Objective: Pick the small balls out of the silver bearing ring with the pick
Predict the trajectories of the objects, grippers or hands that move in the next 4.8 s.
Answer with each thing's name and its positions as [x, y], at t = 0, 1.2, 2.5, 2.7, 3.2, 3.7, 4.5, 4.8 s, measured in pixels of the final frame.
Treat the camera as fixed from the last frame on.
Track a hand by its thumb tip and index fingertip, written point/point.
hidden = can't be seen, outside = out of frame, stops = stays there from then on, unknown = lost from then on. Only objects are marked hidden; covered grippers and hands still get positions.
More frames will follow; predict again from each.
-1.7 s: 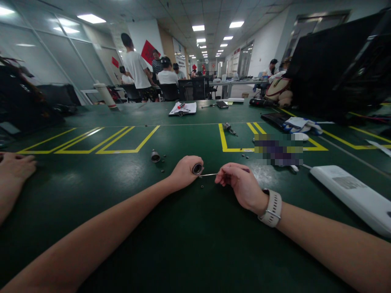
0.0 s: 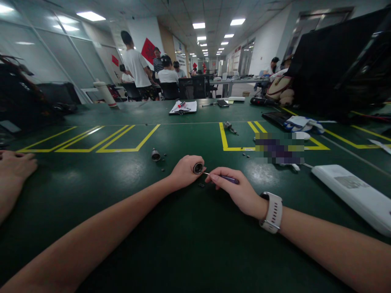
purple-handled pick: [221, 177] [219, 167] [224, 166] [222, 166] [221, 165] [234, 167] [222, 163] [223, 166]
right hand: [211, 176]/[206, 183] [219, 164]/[214, 168] [215, 164]/[210, 170] [215, 165]/[210, 170] [220, 163]/[218, 167] [225, 158]/[231, 172] [214, 158]/[215, 168] [216, 160]/[218, 171]

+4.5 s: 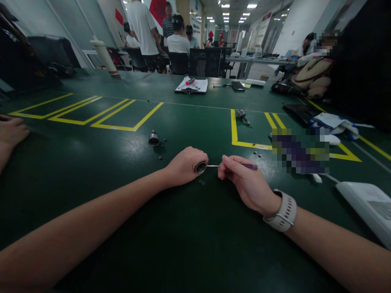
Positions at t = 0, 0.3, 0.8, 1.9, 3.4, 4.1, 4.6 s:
silver bearing ring: [200, 167] [200, 166] [191, 151] [206, 160] [219, 197] [215, 193] [211, 182]
purple-handled pick: [232, 166] [233, 169] [225, 166] [258, 201] [261, 239] [278, 219] [259, 205]
left hand: [204, 167]/[203, 170] [205, 166]/[203, 169] [207, 153]/[194, 149] [204, 169]/[209, 151] [228, 199]/[226, 184] [223, 192]/[223, 179] [211, 178]/[215, 170]
right hand: [222, 158]/[222, 171] [225, 160]/[225, 174] [218, 167]/[214, 165] [249, 198]/[247, 203] [244, 237]/[232, 222] [262, 213]/[253, 214] [245, 202]/[242, 211]

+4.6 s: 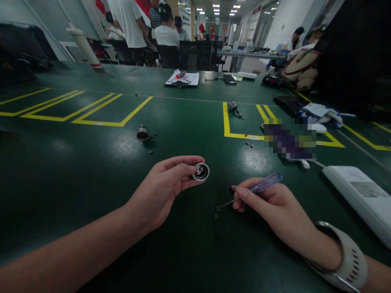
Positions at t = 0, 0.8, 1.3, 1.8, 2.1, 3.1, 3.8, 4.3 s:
silver bearing ring: [200, 172] [209, 178] [212, 182] [207, 184] [203, 172] [211, 177] [214, 191] [208, 175]
purple-handled pick: [249, 191] [261, 187] [244, 224] [243, 226] [251, 194] [265, 189] [260, 219] [267, 201]
tiny metal ring: [218, 208] [212, 179] hidden hidden hidden hidden hidden hidden
left hand: [200, 168]/[204, 160] [210, 181]/[211, 165] [215, 185]/[214, 169] [214, 181]/[215, 173] [207, 175]/[206, 160] [214, 180]/[211, 166] [217, 187]/[220, 181] [216, 185]/[217, 165]
right hand: [235, 189]/[233, 199] [249, 188]/[241, 183] [231, 223]/[218, 213] [231, 224]/[218, 219] [237, 192]/[234, 202] [249, 190]/[244, 183] [243, 215]/[229, 208] [246, 202]/[237, 198]

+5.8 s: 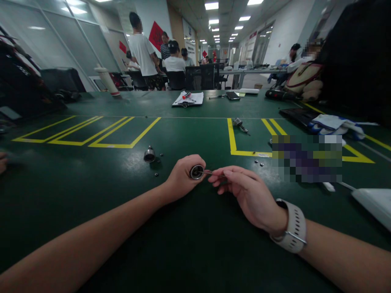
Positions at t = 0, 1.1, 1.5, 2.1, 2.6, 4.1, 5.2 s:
purple-handled pick: [224, 177] [229, 183] [225, 178] [222, 179] [230, 182] [234, 182] [234, 183]
right hand: [224, 172]/[215, 175] [221, 181]/[209, 182] [225, 175]/[214, 177] [226, 175]/[216, 179] [223, 179]/[212, 182] [233, 177]/[226, 184] [230, 178]/[224, 186]

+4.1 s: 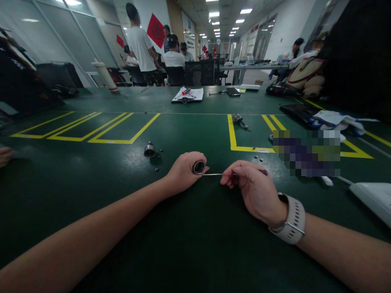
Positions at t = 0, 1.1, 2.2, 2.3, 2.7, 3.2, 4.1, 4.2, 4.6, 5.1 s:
purple-handled pick: [233, 174] [233, 175] [229, 176] [228, 177] [231, 173] [226, 170] [230, 176] [230, 174] [227, 171] [226, 172]
right hand: [233, 169]/[226, 176] [230, 171]/[223, 179] [221, 172]/[211, 179] [219, 173]/[208, 178] [224, 170]/[214, 175] [227, 166]/[217, 172] [223, 171]/[214, 178] [224, 170]/[215, 177] [228, 167]/[218, 172] [227, 167]/[219, 174]

